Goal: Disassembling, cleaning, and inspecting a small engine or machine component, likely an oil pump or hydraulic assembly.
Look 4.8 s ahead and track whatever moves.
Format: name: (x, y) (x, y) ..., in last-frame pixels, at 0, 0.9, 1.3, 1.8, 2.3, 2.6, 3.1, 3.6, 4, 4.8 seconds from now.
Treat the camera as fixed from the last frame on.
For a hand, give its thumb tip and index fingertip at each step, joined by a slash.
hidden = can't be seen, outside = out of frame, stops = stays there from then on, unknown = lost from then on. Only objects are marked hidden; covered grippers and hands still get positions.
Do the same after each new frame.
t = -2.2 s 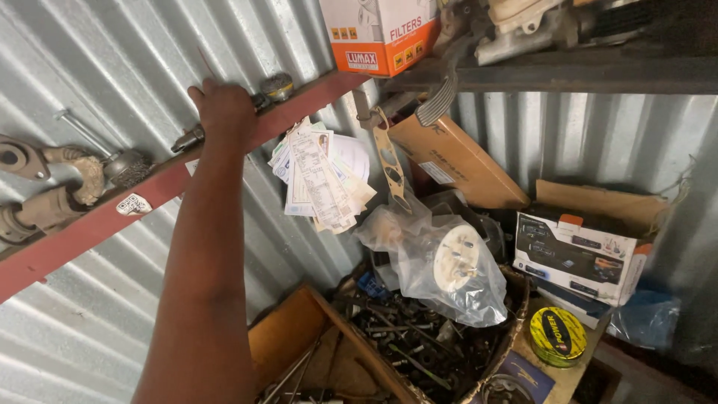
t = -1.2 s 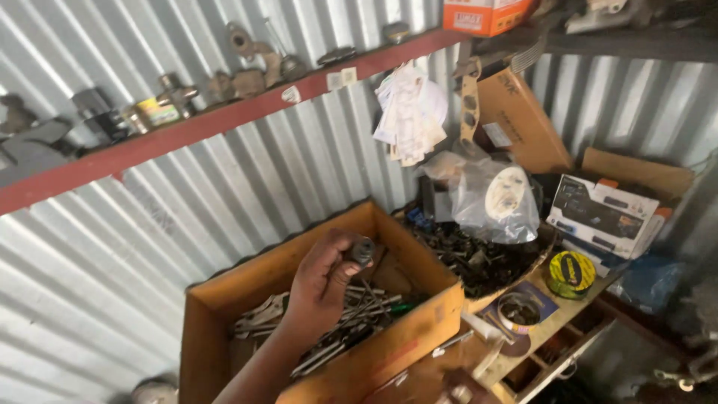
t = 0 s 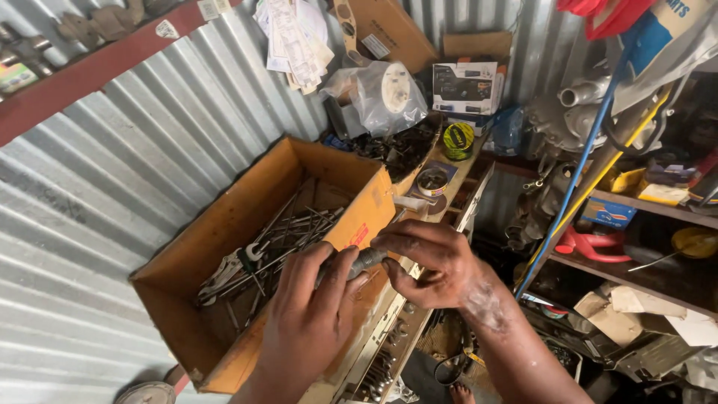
dark metal fuel injector: (357, 264) (375, 225) (373, 238) (391, 248) (397, 248) (408, 251) (408, 263) (409, 262) (408, 266) (384, 265)
left hand: (361, 282)/(349, 250) (380, 236)/(371, 212) (378, 247)/(373, 226) (383, 250)/(393, 241) (386, 246)/(402, 242) (399, 254)/(407, 246) (397, 247)/(413, 253) (421, 271)/(411, 241) (425, 274)/(411, 244) (392, 272)/(386, 256)
right hand: (393, 262)/(379, 244) (403, 221)/(388, 202) (441, 220)/(430, 201) (419, 254)/(410, 232) (427, 258)/(415, 228) (435, 259)/(427, 239) (440, 263)/(430, 246) (436, 263)/(435, 245) (432, 272)/(431, 252) (417, 281)/(420, 258)

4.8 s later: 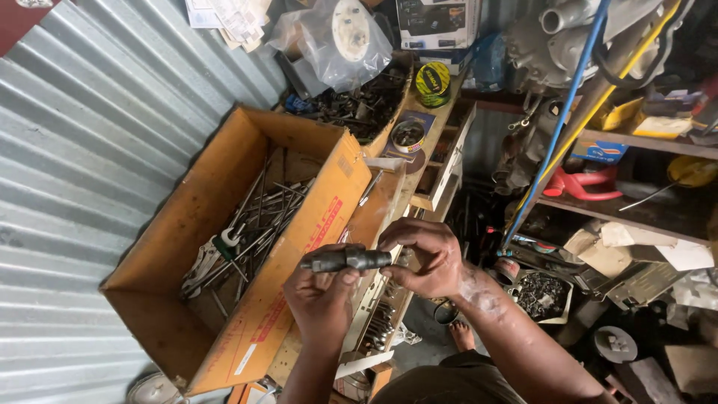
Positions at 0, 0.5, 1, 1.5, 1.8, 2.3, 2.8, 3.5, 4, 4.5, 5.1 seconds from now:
dark metal fuel injector: (346, 260) (338, 256) (338, 259) (337, 261) (339, 260) (327, 256) (324, 260) (322, 278) outside outside outside
left hand: (353, 271)/(345, 252) (333, 262)/(336, 249) (331, 264)/(335, 250) (332, 263)/(334, 252) (338, 264)/(337, 255) (330, 266)/(321, 246) (329, 267)/(317, 255) (321, 281)/(316, 279) outside outside outside
right hand: (386, 270)/(387, 246) (371, 291)/(377, 252) (371, 280)/(373, 259) (370, 280)/(364, 265) (374, 279)/(369, 263) (374, 261)/(376, 244) (356, 262)/(353, 247) (352, 273)/(349, 261) (374, 356)/(356, 347) outside outside

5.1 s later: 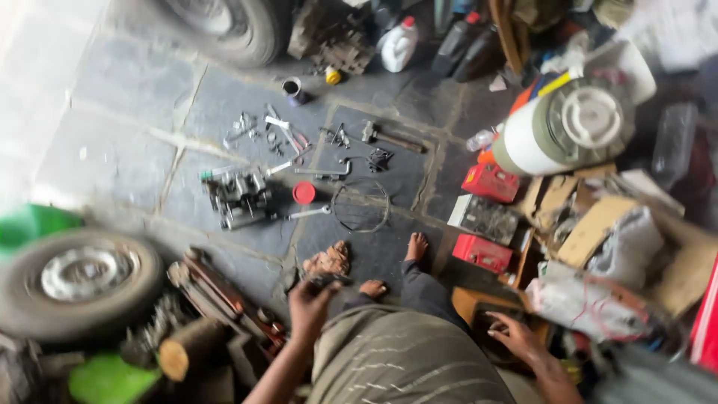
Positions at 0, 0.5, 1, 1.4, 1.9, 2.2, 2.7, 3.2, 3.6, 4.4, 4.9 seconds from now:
dark metal fuel injector: (324, 282) (267, 274) (164, 270) (148, 276) (194, 253) (208, 214) (243, 183) (260, 166) (254, 175) (281, 172) (288, 127)
dark grey cloth rag: (379, 159) (379, 159) (379, 159) (379, 159) (379, 159) (379, 159) (379, 159) (379, 159) (381, 152) (386, 136) (296, 123)
left hand: (339, 288)/(334, 277) (274, 273)/(261, 270) (173, 267)/(164, 266) (151, 270)/(143, 271) (200, 246)/(191, 249) (215, 214)/(202, 214) (249, 183)/(241, 181) (263, 168)/(257, 165) (257, 180)/(250, 176) (283, 172)/(278, 170) (294, 126)/(290, 122)
right hand: (492, 335)/(489, 314) (499, 201)/(494, 188) (404, 178)/(398, 163) (394, 163)/(386, 149) (375, 95)/(366, 89) (399, 99)/(389, 93) (400, 143)/(392, 141) (374, 155)/(371, 155) (381, 148)/(377, 148) (391, 132)/(389, 126) (300, 123)/(290, 115)

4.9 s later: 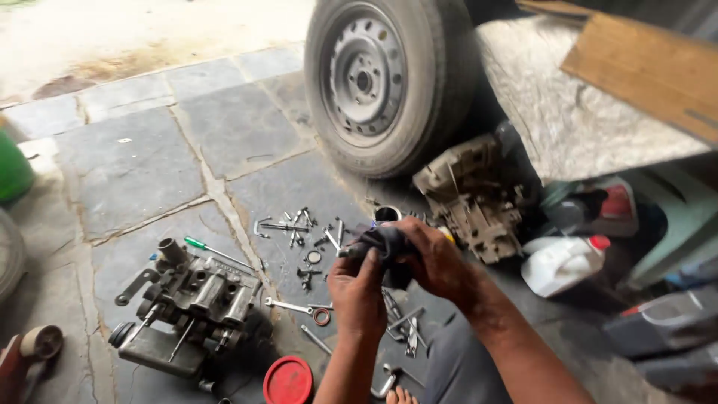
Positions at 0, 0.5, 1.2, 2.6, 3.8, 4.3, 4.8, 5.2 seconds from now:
dark metal fuel injector: (361, 249) (359, 251) (335, 254) (331, 265) (348, 246) (335, 244) (354, 255) (352, 260)
dark grey cloth rag: (387, 251) (387, 224) (371, 252) (363, 256) (368, 253) (361, 255) (414, 220) (357, 248)
left hand: (376, 255)/(371, 242) (358, 259)/(353, 241) (344, 260)/(335, 245) (335, 262)/(330, 258) (355, 254)/(344, 235) (339, 253)/(322, 228) (365, 260)/(358, 238) (370, 268)/(363, 257)
right hand: (395, 257)/(388, 227) (399, 214)/(383, 212) (367, 239)/(365, 232) (355, 258)/(348, 251) (353, 245)/(349, 239) (342, 244)/(348, 241) (442, 182)/(423, 182) (341, 250)/(351, 244)

